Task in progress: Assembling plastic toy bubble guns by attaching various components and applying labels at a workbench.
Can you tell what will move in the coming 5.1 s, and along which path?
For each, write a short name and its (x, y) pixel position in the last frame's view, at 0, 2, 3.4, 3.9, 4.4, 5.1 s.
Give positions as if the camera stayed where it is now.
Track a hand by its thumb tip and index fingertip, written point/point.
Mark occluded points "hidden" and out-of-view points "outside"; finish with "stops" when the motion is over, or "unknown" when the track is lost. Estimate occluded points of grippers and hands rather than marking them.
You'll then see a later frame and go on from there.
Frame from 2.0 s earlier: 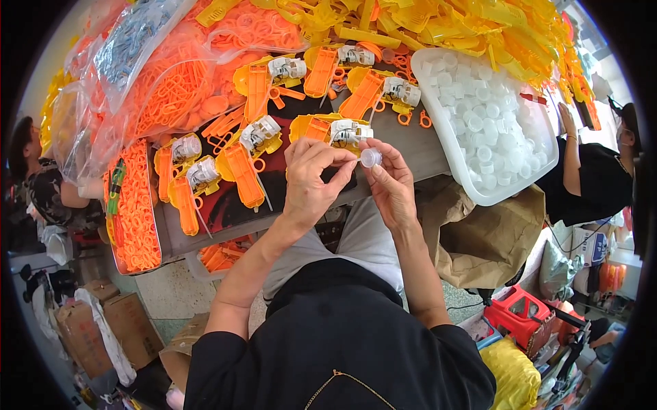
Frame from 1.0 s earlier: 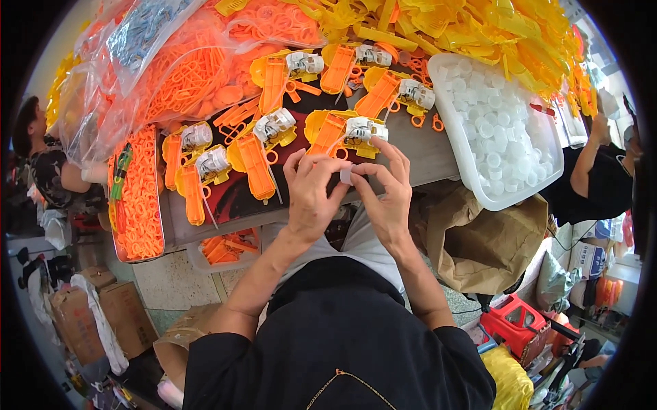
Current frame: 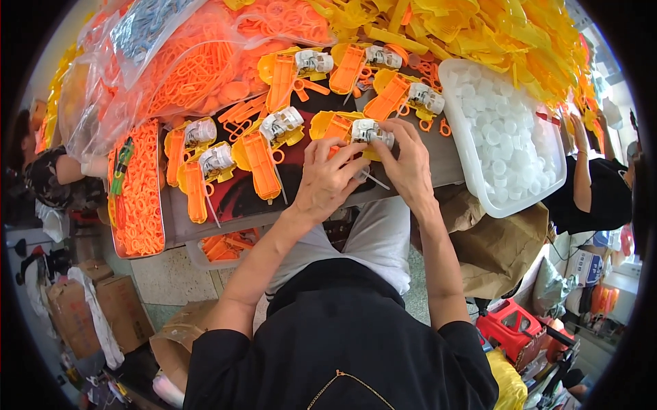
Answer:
yellow and orange toy bubble gun: (348, 129) (339, 126) (340, 130) (333, 136) (418, 132) (412, 136)
translucent white plastic cap: (359, 174) (369, 155) (363, 152) (358, 157) (441, 147) (439, 147)
left hand: (357, 181)/(365, 163) (348, 160)/(367, 154) (347, 158)/(349, 145) (335, 171)/(344, 154) (419, 167)/(428, 145) (274, 208)/(277, 202)
right hand: (377, 141)/(384, 124) (362, 133)/(362, 119) (391, 192)/(397, 189) (502, 175)/(504, 172) (495, 138)/(498, 136) (330, 166)/(316, 152)

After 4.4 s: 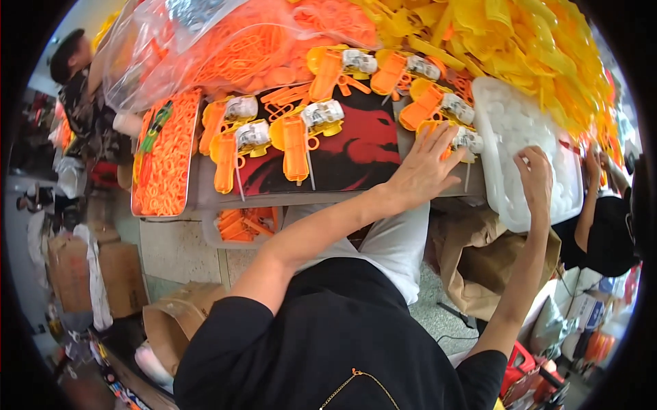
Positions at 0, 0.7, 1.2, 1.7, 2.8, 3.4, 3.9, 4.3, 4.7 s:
yellow and orange toy bubble gun: (302, 129) (300, 131) (300, 130) (300, 130) (300, 130) (318, 134) stops
translucent white plastic cap: hidden (349, 159) (352, 159) (348, 162) (316, 159) (324, 167) (346, 153) stops
left hand: (445, 174)/(456, 154) (301, 191)/(304, 185) (335, 163)/(335, 156) (334, 163)/(335, 157) (317, 165)/(320, 146) (323, 177)/(328, 158) (333, 161)/(342, 147) (331, 165)/(349, 154) (332, 169)/(346, 157)
right hand: (519, 158)/(522, 156) (362, 158)/(349, 145) (366, 155)/(354, 143) (361, 158)/(350, 146) (345, 170)/(350, 163) (342, 137)/(346, 118) (343, 139)/(347, 122) stops

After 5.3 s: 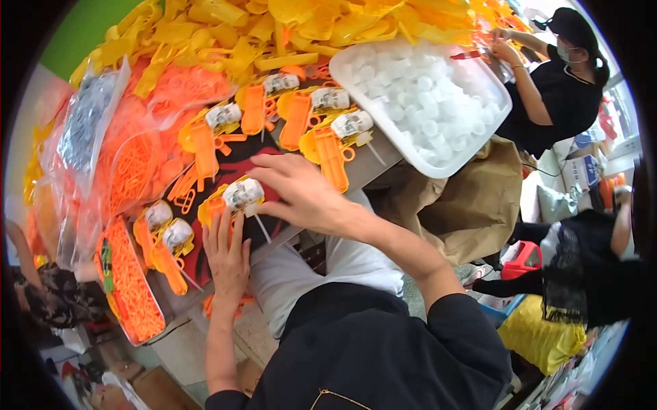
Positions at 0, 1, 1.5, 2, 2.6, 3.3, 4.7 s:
yellow and orange toy bubble gun: (227, 203) (260, 175) stops
translucent white plastic cap: (251, 209) (289, 167) stops
translucent white plastic cap: hidden (348, 108) (214, 230) (214, 230) (217, 227) (218, 233) (191, 251)
left hand: (245, 242)/(239, 213) (199, 285)/(199, 273) (206, 244)/(197, 236) (207, 242)/(200, 239) (203, 244)/(197, 240) (208, 245)/(202, 243) (197, 254)/(183, 246)
right hand: (258, 206)/(255, 173) (360, 118)/(356, 115) (217, 220)/(206, 219) (217, 224)/(208, 216) (216, 210)/(208, 223) (211, 212)/(216, 237) (207, 253)/(205, 247)

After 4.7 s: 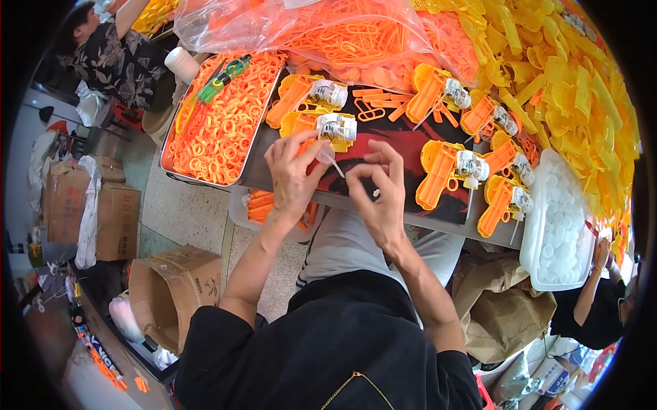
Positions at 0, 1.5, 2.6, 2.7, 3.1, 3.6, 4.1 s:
yellow and orange toy bubble gun: (312, 128) (332, 142) (329, 154) (331, 156) (324, 153) (314, 91) (306, 96)
yellow and orange toy bubble gun: (305, 93) (305, 93) (303, 95) (304, 93) (315, 96) (364, 141) (363, 137)
translucent white plastic cap: (324, 153) (360, 162) (357, 171) (361, 174) (349, 173) (328, 105) (331, 106)
left hand: (326, 160)/(324, 142) (346, 170)/(365, 161) (320, 198)/(341, 174) (323, 202)/(345, 178) (315, 200)/(333, 176) (298, 114)/(309, 101) (311, 190)/(336, 186)
right hand: (354, 173)/(360, 167) (353, 146)/(354, 129) (328, 118)/(337, 89) (319, 113)/(319, 80) (334, 117)/(343, 84) (384, 155)/(382, 124) (550, 190)/(551, 188)

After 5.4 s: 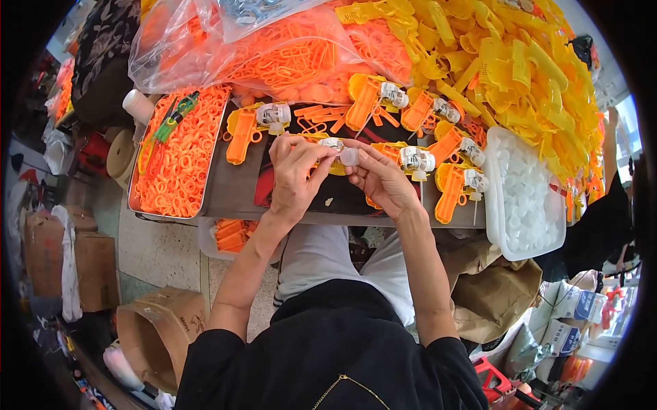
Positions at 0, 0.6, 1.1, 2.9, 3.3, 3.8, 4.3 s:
translucent white plastic cap: (349, 157) (344, 161) hidden (344, 171) (344, 171) (337, 169) (339, 169)
left hand: (331, 160)/(330, 154) (331, 164)/(331, 159) (333, 190)/(332, 171) (327, 174)/(336, 165) (328, 176)/(340, 170) (312, 175)/(319, 165) (315, 180)/(322, 158)
right hand: (361, 150)/(345, 142) (356, 154)/(339, 149) (334, 181)/(344, 176) (333, 152)/(338, 142) stops

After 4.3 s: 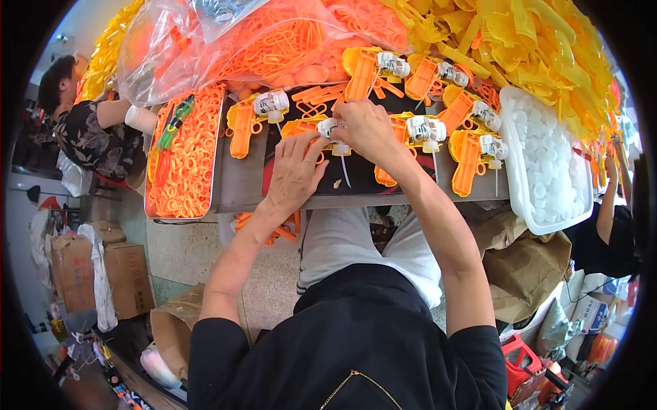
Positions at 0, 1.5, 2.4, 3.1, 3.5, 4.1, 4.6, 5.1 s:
yellow and orange toy bubble gun: (406, 131) (374, 126) (370, 77) stops
yellow and orange toy bubble gun: (315, 130) (248, 158) stops
yellow and orange toy bubble gun: (371, 67) (388, 62) (339, 139) (337, 137) (345, 133) stops
translucent white plastic cap: (430, 147) (402, 139) (396, 86) stops
translucent white plastic cap: (341, 149) (271, 161) stops
left hand: (323, 163)/(325, 140) (369, 173)/(382, 146) (336, 154)/(355, 137) (315, 203)/(338, 189) (318, 192)/(334, 183) (375, 152)/(379, 138) (377, 154)/(377, 146) (379, 156)/(378, 150)
right hand: (336, 133)/(339, 118) (407, 75)/(406, 48) (354, 150)/(358, 111) (526, 111)/(523, 106) (533, 118)/(532, 113) (405, 143)/(384, 131) (411, 147)/(395, 135) (394, 166)/(400, 141)

